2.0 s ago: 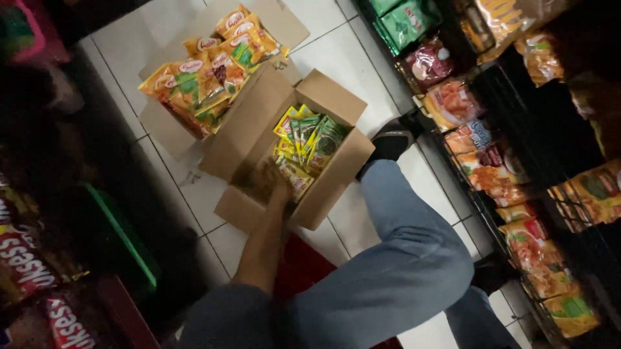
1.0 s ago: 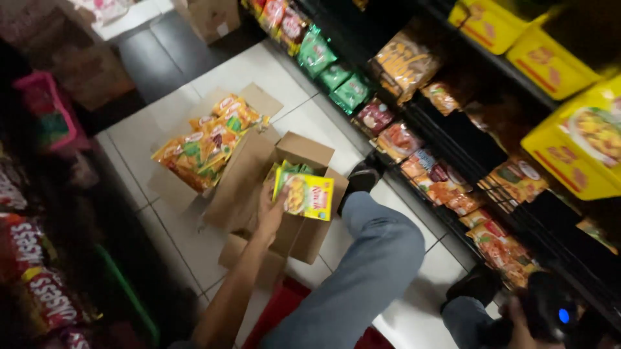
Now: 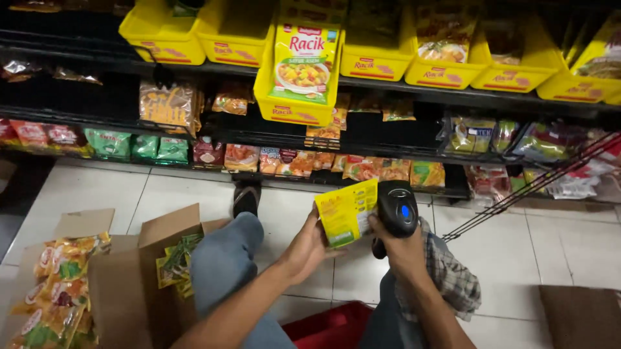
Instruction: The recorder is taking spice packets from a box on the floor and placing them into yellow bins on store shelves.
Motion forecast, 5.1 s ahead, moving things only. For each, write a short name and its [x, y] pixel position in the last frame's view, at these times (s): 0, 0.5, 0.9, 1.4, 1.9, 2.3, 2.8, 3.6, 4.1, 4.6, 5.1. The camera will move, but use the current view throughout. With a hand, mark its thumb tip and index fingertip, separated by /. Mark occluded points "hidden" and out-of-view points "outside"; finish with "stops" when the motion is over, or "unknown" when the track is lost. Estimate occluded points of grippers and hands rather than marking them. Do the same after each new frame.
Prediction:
black barcode scanner: [397, 209] [391, 211] [361, 238] [375, 232] [391, 217] [410, 206] [415, 209] [404, 208] stops
Racik sayur asem spice packet: [347, 212] [340, 209] [296, 184] [302, 194] [335, 248] [358, 228] [335, 186] [297, 46] [295, 59] [292, 61] [298, 41]
yellow bin of sayur asem packets: [296, 92] [296, 92] [296, 92] [296, 92] [296, 92] [296, 92] [296, 92] [296, 92] [298, 90] [291, 85] [300, 65]
left hand: [318, 210]/[345, 211] [336, 237]/[334, 228] [296, 206]/[299, 198] [294, 203]/[302, 199] [346, 250]/[353, 264] [315, 208]/[348, 223] [314, 194]/[314, 187] [279, 56]/[276, 41] [304, 92]/[285, 104] [288, 120]/[292, 96] [296, 82]/[298, 64]
right hand: [371, 222]/[376, 212] [369, 223]/[373, 211] [347, 257]/[349, 255] [356, 250]/[355, 243] [366, 231]/[371, 213] [382, 219]/[389, 207] [390, 217]/[390, 210] [381, 219]/[382, 216] stops

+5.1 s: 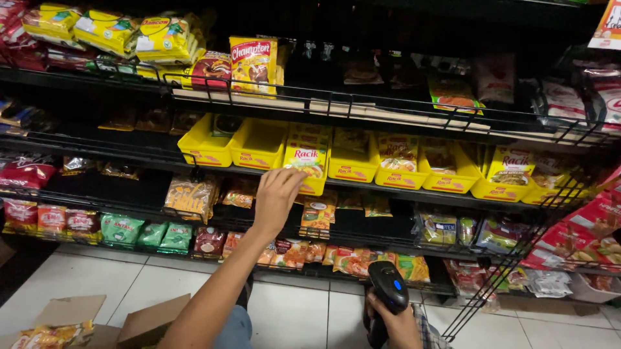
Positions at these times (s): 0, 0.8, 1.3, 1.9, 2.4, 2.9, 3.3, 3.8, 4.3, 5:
black barcode scanner: [388, 287] [387, 288] [384, 286] [382, 285] [384, 286] [392, 287] [389, 289] [388, 288] [374, 285] [376, 291]
Racik sayur asem spice packet: [305, 162] [305, 156] [308, 149] stops
yellow bin of sayur asem packets: [305, 174] [305, 169] [308, 163] [308, 160] stops
left hand: [302, 185]/[304, 174] [304, 183]/[305, 168] [308, 173]/[309, 157] [308, 169]/[309, 153] [353, 177]/[355, 153] [357, 185]/[355, 178] [358, 172]/[355, 165] [265, 154]/[253, 134] [204, 166]/[199, 146] [194, 165]/[194, 148]
right hand: [369, 298]/[370, 295] [371, 299]/[374, 288] [366, 296]/[367, 294] [364, 297]/[366, 297] [366, 297]/[367, 297] [376, 298]/[377, 299] [373, 301]/[374, 297] [373, 303]/[379, 287] [360, 303]/[363, 291] [361, 308]/[363, 293]

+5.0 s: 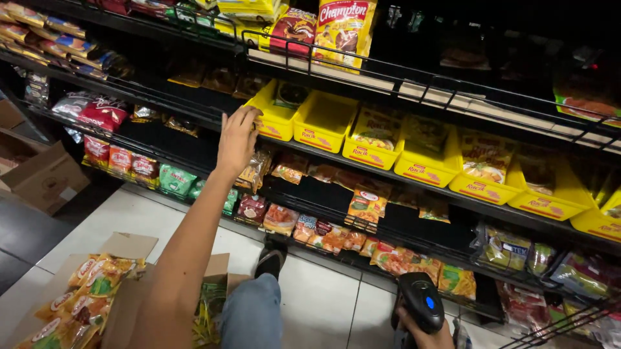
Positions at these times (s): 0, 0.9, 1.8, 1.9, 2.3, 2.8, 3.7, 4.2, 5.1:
empty yellow Racik bin: [324, 123] [324, 123] [329, 122] [331, 121] [329, 123] [311, 129] [214, 113] [237, 106] [267, 101]
yellow bin of green Racik packets: [277, 111] [277, 111] [277, 111] [277, 111] [277, 111] [277, 111] [282, 109] [301, 119] [315, 124]
left hand: [256, 132]/[259, 113] [262, 132]/[260, 111] [312, 140]/[315, 123] [313, 139]/[315, 123] [310, 140]/[314, 124] [284, 156]/[285, 141] [199, 154]/[196, 138] [223, 134]/[221, 119] [251, 114]/[251, 100]

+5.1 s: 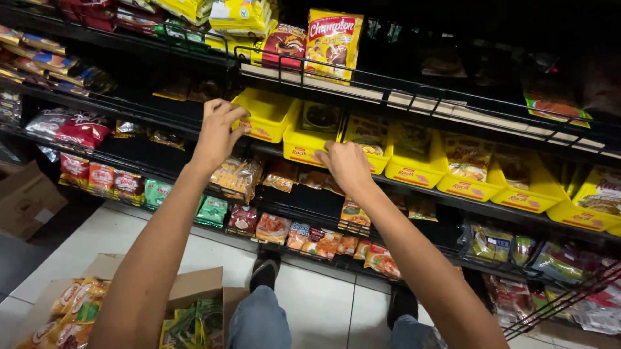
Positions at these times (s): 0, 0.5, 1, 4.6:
empty yellow Racik bin: [263, 115] [268, 118] [269, 138] [269, 138]
yellow bin of green Racik packets: [312, 137] [313, 136] [316, 138] [303, 168]
left hand: [247, 130]/[247, 116] [251, 131]/[251, 120] [258, 146]/[255, 127] [214, 282]/[215, 272]
right hand: [315, 153]/[329, 154] [316, 153]/[330, 154] [315, 156]/[330, 158] outside

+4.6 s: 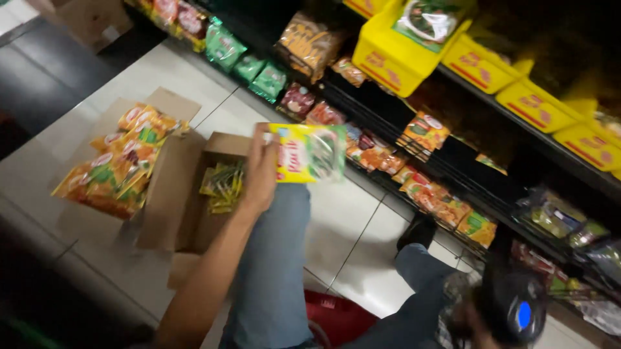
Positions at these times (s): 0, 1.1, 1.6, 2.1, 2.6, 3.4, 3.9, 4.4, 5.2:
black barcode scanner: [512, 305] [421, 228] [394, 230] [402, 225] [433, 222] [469, 221] [446, 216] [424, 210] [407, 209]
yellow-green Racik spice packet: [307, 153] [393, 185] [370, 153] [368, 159] [384, 219] [422, 174] outside outside outside
left hand: [273, 138]/[275, 129] [382, 186]/[394, 198] [352, 147]/[371, 149] [348, 148]/[367, 151] [393, 216]/[396, 229] [410, 170]/[410, 153] outside outside [427, 5]/outside
right hand: [471, 331]/[469, 318] [417, 231]/[433, 214] [382, 245]/[390, 236] [388, 238]/[394, 235] [411, 230]/[411, 224] [444, 220]/[441, 215] [421, 222]/[426, 218] [405, 219]/[417, 208] [392, 222]/[407, 205]

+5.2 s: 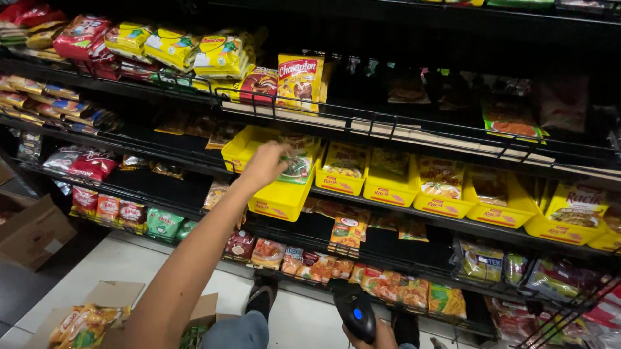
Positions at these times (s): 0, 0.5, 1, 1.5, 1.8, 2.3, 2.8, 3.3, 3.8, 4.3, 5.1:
black barcode scanner: [354, 312] [353, 317] [352, 320] [350, 320] [360, 321] [396, 319] [392, 320] [394, 319] [388, 315] [385, 309] [353, 340]
yellow-green Racik spice packet: hidden hidden hidden hidden hidden hidden hidden outside [181, 329] [310, 308] [354, 288]
left hand: [287, 164]/[291, 156] [283, 173]/[299, 173] [288, 178]/[306, 181] [284, 172]/[297, 166] [210, 197]/[214, 185] outside outside outside [188, 323]/[187, 314] [291, 294]/[294, 288] [336, 308]/[351, 301]
right hand: [346, 331]/[354, 308] [346, 334]/[356, 306] [346, 337]/[352, 308] [343, 337]/[352, 309] [352, 341]/[359, 320] [375, 341]/[377, 319] [371, 336]/[373, 328] [374, 339]/[376, 325] [369, 333]/[370, 322] [366, 328]/[368, 318] [355, 343]/[354, 322]

